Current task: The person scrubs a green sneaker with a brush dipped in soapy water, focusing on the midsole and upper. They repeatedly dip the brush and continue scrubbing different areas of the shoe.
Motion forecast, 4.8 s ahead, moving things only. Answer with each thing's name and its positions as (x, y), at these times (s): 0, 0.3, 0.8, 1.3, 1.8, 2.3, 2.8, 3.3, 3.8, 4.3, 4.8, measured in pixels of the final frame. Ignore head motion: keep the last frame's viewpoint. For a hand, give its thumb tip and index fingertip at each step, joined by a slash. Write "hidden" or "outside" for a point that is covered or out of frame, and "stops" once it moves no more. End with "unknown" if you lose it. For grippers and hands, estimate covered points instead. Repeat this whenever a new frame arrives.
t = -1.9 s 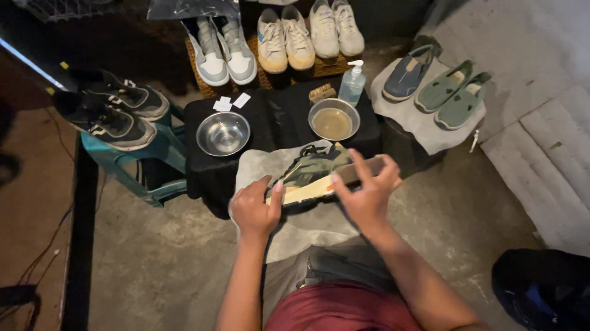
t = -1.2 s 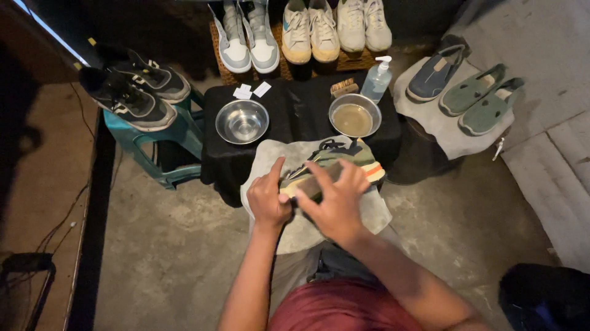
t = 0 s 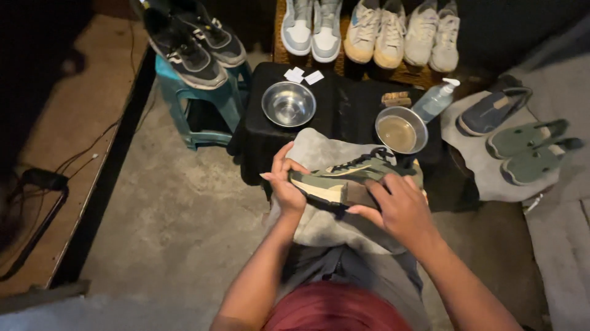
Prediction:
green sneaker with cream midsole and orange stripe: (356, 181) (364, 184) (364, 183) (358, 182) (356, 180) (362, 179) (357, 184) (353, 188) (355, 182) (361, 184) (371, 182)
dark brown scrubbing brush: (366, 193) (305, 187) (307, 186) (343, 197) (326, 196) (291, 181) (287, 185) (312, 194) (349, 199) (366, 201) (324, 185)
left hand: (261, 176)/(290, 143) (258, 175)/(275, 141) (255, 172)/(282, 142) (257, 163)/(287, 143) (254, 156)/(284, 144) (255, 154)/(285, 145) (254, 157)/(289, 137) (262, 178)/(309, 155) (268, 156)/(307, 157) (256, 157)/(298, 153) (252, 162)/(289, 139)
right hand: (351, 211)/(367, 185) (292, 204)/(302, 178) (302, 199)/(301, 177) (336, 212)/(326, 195) (328, 211)/(315, 197) (283, 197)/(275, 184) (283, 197)/(271, 187) (305, 208)/(294, 200) (344, 215)/(331, 201) (354, 215)/(347, 201) (309, 201)/(302, 188)

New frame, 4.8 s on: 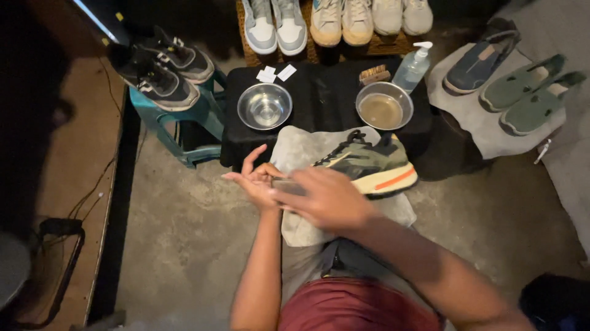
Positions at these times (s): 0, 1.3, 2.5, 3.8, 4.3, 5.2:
dark brown scrubbing brush: (295, 188) (410, 183) (395, 187) (387, 192) (410, 172) (388, 191)
left hand: (227, 178)/(263, 146) (330, 166)/(311, 147) (351, 162)/(302, 137) (345, 155)/(300, 135) (340, 156)/(299, 137) (339, 152)/(299, 138)
right hand: (283, 208)/(274, 196) (393, 192)/(388, 175) (380, 174)/(383, 176) (371, 177)/(374, 180) (395, 163)/(400, 159) (373, 178)/(374, 185)

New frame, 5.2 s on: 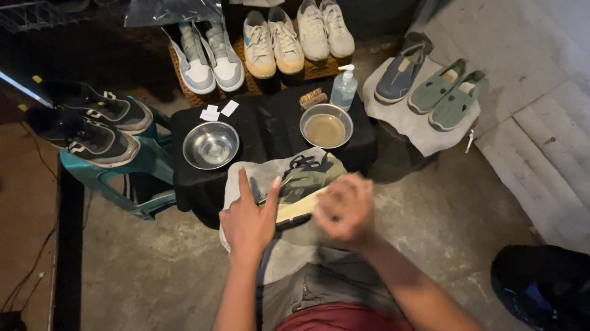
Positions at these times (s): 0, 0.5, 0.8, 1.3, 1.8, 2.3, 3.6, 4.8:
dark brown scrubbing brush: (336, 210) (362, 181) (365, 176) (323, 209) (327, 206) (333, 203) (369, 173) (352, 172)
right hand: (320, 200)/(322, 206) (349, 171)/(353, 169) (351, 169)/(353, 166) (306, 213)/(308, 202) (309, 210)/(310, 200) (313, 208)/(315, 196) (357, 164)/(354, 162) (338, 167)/(341, 161)

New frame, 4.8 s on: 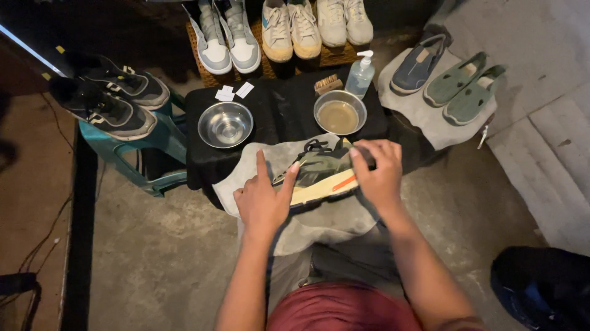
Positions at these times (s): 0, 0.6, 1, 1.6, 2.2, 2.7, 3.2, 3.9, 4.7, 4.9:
dark brown scrubbing brush: (367, 157) (374, 153) (346, 180) (368, 175) (371, 165) (367, 169) (366, 169) (329, 189) (354, 166) (334, 183)
right hand: (353, 151)/(356, 146) (361, 148)/(364, 142) (331, 174)/(331, 167) (352, 165)/(353, 159) (359, 157)/(363, 152) (355, 161)/(362, 158) (354, 162)/(358, 157) (311, 184)/(311, 175) (335, 165)/(340, 151) (312, 184)/(313, 167)

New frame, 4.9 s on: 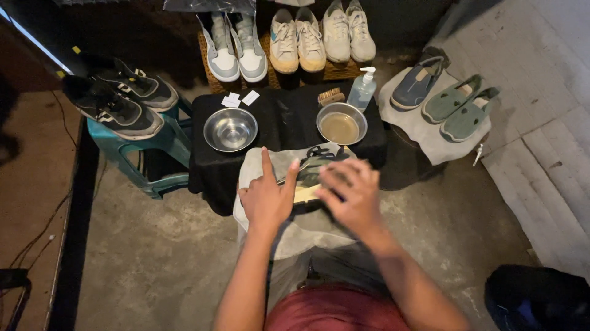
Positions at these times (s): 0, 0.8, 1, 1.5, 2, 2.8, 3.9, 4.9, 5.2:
dark brown scrubbing brush: (337, 188) (359, 173) (367, 172) (362, 174) (367, 171) (336, 191) (336, 196) (337, 188) (373, 124)
left hand: (298, 164)/(264, 152) (310, 176)/(261, 156) (315, 184)/(264, 153) (309, 176)/(267, 154) (306, 175)/(264, 152) (315, 181)/(269, 154) (311, 183)/(268, 155) (303, 165)/(269, 152) (303, 158)/(270, 155)
right hand: (316, 189)/(317, 172) (344, 177)/(349, 161) (350, 175)/(360, 158) (346, 178)/(353, 160) (358, 172)/(360, 160) (320, 189)/(323, 185) (316, 199)/(318, 192) (322, 187)/(327, 178) (380, 117)/(372, 113)

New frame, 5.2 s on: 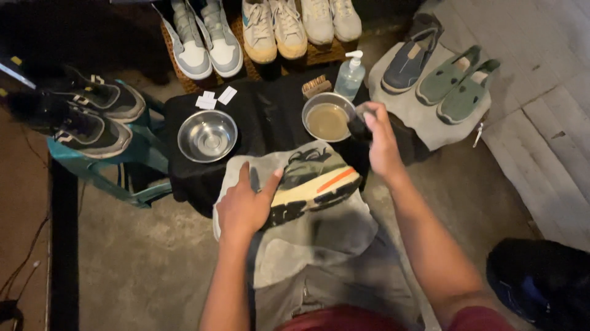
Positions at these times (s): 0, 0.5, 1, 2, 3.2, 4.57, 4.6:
dark brown scrubbing brush: (360, 124) (327, 111) (323, 110) (338, 93) (329, 104) (357, 156) (358, 158)
left hand: (282, 173)/(248, 167) (276, 170)/(248, 165) (275, 171)/(248, 163) (275, 167)/(248, 162) (274, 169)/(246, 162) (293, 191)/(263, 158) (293, 191)/(263, 158)
right hand: (368, 117)/(358, 111) (325, 115)/(325, 101) (326, 117)/(323, 103) (339, 100)/(340, 83) (325, 108)/(329, 95) (365, 140)/(352, 144) (357, 150)/(352, 153)

